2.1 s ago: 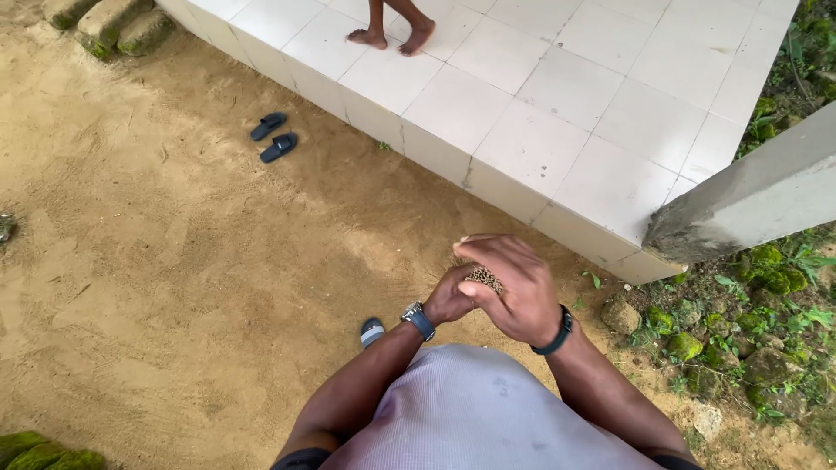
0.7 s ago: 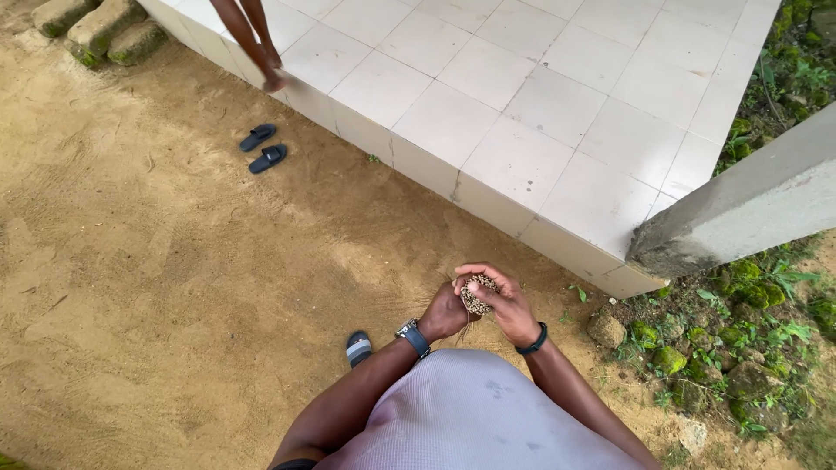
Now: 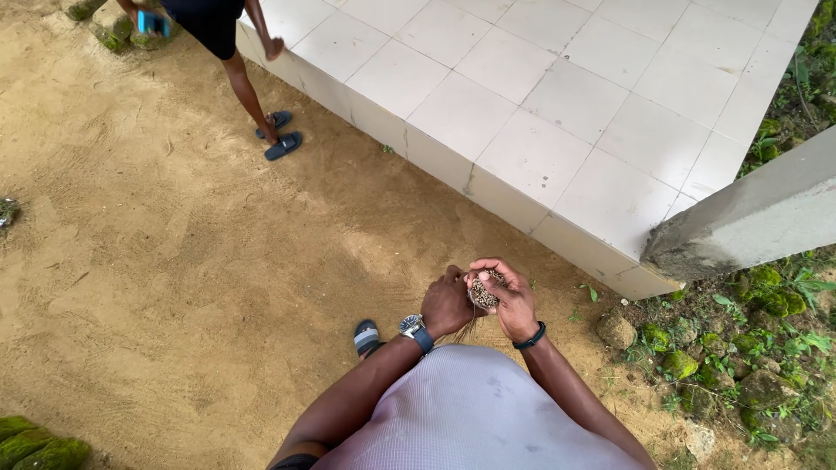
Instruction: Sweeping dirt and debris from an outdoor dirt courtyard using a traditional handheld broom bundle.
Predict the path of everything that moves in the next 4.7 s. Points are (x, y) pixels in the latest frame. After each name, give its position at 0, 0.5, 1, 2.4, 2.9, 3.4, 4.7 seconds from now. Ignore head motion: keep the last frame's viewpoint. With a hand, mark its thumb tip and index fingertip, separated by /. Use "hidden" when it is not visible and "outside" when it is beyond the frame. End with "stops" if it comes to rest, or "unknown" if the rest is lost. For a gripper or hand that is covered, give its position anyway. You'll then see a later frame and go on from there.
straw broom bundle: (482, 295) (481, 300) (478, 313) (474, 313) (476, 315) (469, 315) (465, 321)
left hand: (491, 313)/(471, 276) (493, 321)/(485, 299) (478, 302)/(485, 302) (480, 309)/(482, 309) (474, 298)/(477, 293) (462, 289)/(472, 289) (460, 296)/(467, 294)
right hand: (482, 275)/(475, 269) (481, 281)/(474, 275) (479, 285)/(463, 284) (479, 285)/(462, 290) (485, 281)/(465, 281) (475, 292)/(461, 286) (474, 297)/(454, 296)

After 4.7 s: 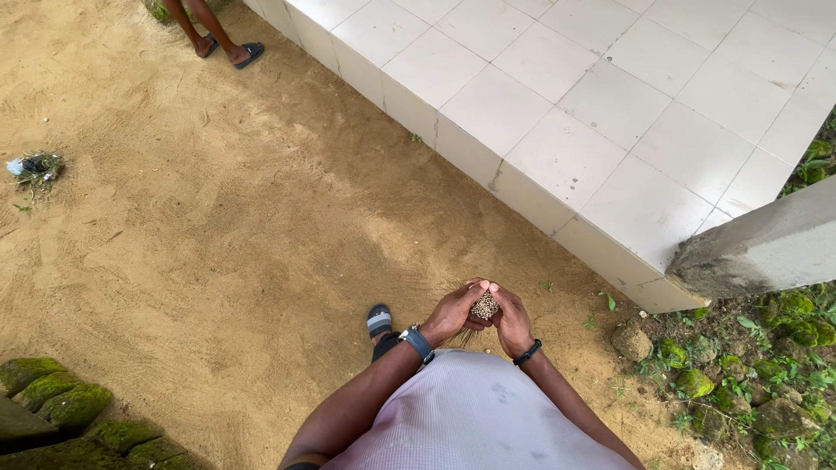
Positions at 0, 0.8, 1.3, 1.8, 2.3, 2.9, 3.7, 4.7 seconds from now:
left hand: (481, 283)/(487, 282) (480, 287)/(487, 293) (476, 288)/(484, 290) (470, 284)/(475, 286) (475, 291)/(485, 295) (482, 296)/(490, 298) (487, 308)/(492, 296) (477, 295)/(488, 298)
right hand: (495, 285)/(474, 283) (489, 291)/(472, 288) (490, 285)/(465, 286) (488, 286)/(470, 291) (492, 291)/(476, 299) stops

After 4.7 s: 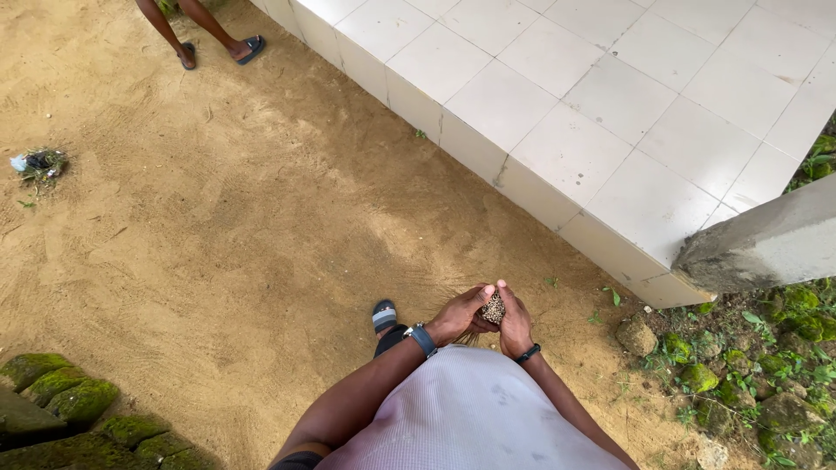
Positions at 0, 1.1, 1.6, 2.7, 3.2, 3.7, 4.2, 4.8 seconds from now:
straw broom bundle: (492, 309) (486, 311) (490, 310) (487, 298) (485, 302) (488, 305) (483, 312) (464, 275)
left hand: (487, 286)/(497, 289) (482, 284)/(492, 290) (485, 284)/(494, 289) (483, 272)/(490, 275) (487, 275)/(492, 277) (490, 279)/(495, 283) (489, 297)/(493, 303) (483, 324)/(471, 296)
right hand: (505, 284)/(489, 290) (497, 286)/(485, 282) (502, 284)/(482, 282) (500, 278)/(481, 273) (490, 289)/(478, 277) (498, 287)/(481, 284) (504, 282)/(483, 288) (471, 308)/(461, 312)

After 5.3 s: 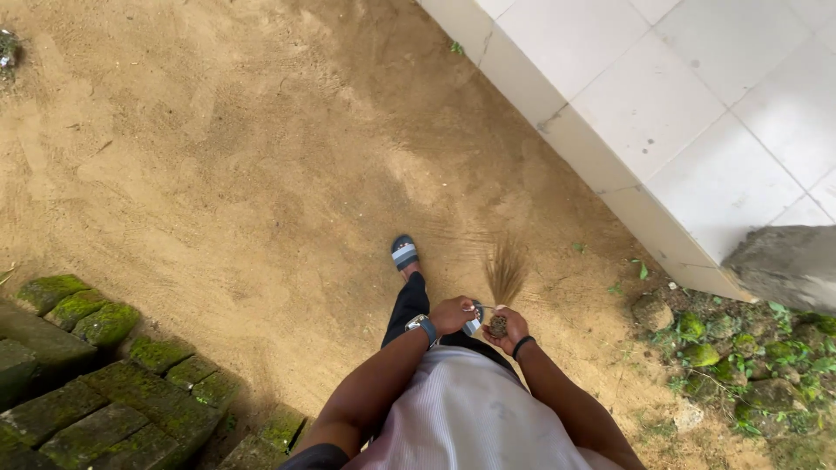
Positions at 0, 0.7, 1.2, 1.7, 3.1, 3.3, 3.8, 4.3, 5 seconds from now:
straw broom bundle: (503, 290) (403, 202) (447, 215) (447, 157) (420, 86) (356, 64) (438, 14) outside outside
left hand: (476, 313)/(472, 305) (409, 262)/(405, 260) (416, 252)/(418, 252) (440, 210)/(434, 211) (408, 151)/(405, 156) (399, 123)/(392, 124) (398, 86)/(396, 93) (392, 8)/(386, 14) outside
right hand: (497, 310)/(494, 312) (434, 227)/(432, 219) (439, 214)/(443, 216) (474, 180)/(471, 180) (430, 89)/(433, 93) (410, 60)/(412, 61) (416, 32)/(420, 31) outside outside

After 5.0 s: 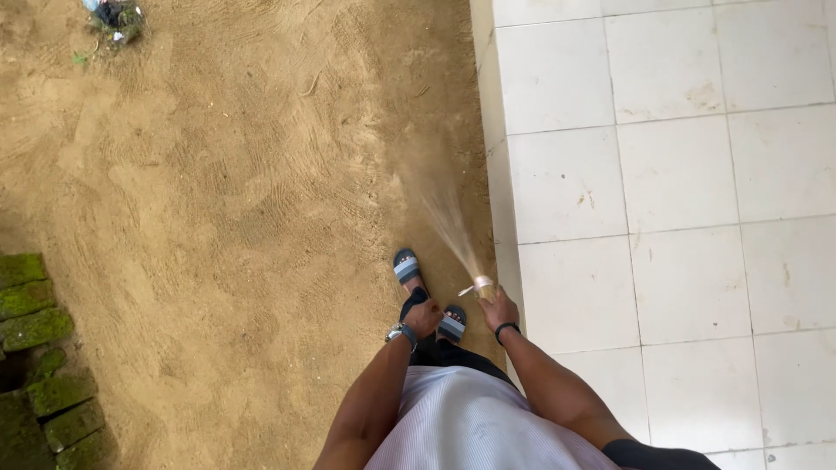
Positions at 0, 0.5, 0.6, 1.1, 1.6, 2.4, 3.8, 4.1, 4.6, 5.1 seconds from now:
straw broom bundle: (461, 244) (396, 194) (403, 185) (394, 176) (426, 208) (412, 238) (355, 393) (295, 310) (292, 396) (217, 278)
left hand: (443, 312)/(439, 309) (403, 293)/(400, 291) (398, 296)/(400, 296) (407, 291)/(420, 308) (450, 310)/(453, 306) (492, 361)/(493, 359) (376, 386)/(385, 376) (381, 380)/(386, 375) (325, 404)/(336, 391) (281, 385)/(289, 382)
right hand: (478, 296)/(495, 282) (443, 238)/(446, 238) (441, 227)/(444, 220) (423, 201)/(428, 208) (425, 209)/(431, 220) (417, 242)/(421, 244) (378, 381)/(381, 383) (312, 319)/(314, 319) (316, 397)/(319, 397) (244, 304)/(245, 301)

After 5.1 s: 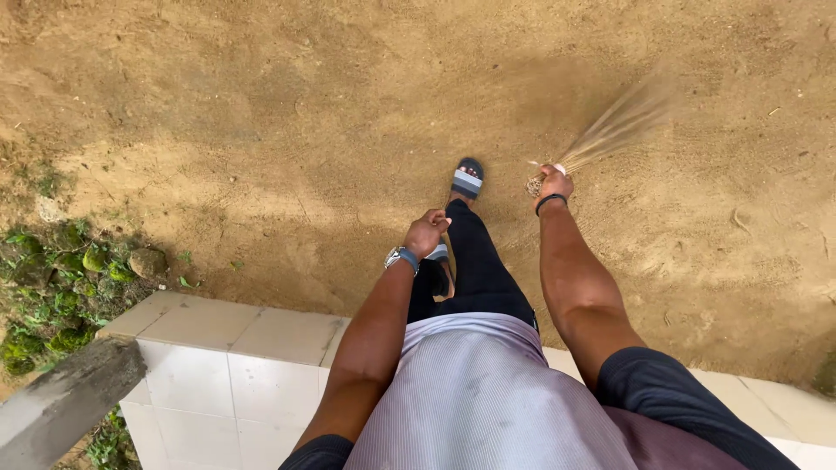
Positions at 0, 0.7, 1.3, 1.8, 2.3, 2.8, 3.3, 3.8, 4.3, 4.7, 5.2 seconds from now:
straw broom bundle: (594, 144) (503, 89) (342, 64) (554, 9) outside outside outside outside outside outside outside
left hand: (450, 219)/(444, 213) (409, 178)/(406, 178) (350, 117)/(352, 120) (356, 68)/(343, 63) (424, 10)/(416, 11) outside outside outside outside outside outside
right hand: (546, 163)/(549, 165) (505, 116)/(502, 117) (347, 107)/(349, 106) (459, 21)/(463, 22) outside outside outside outside outside outside outside

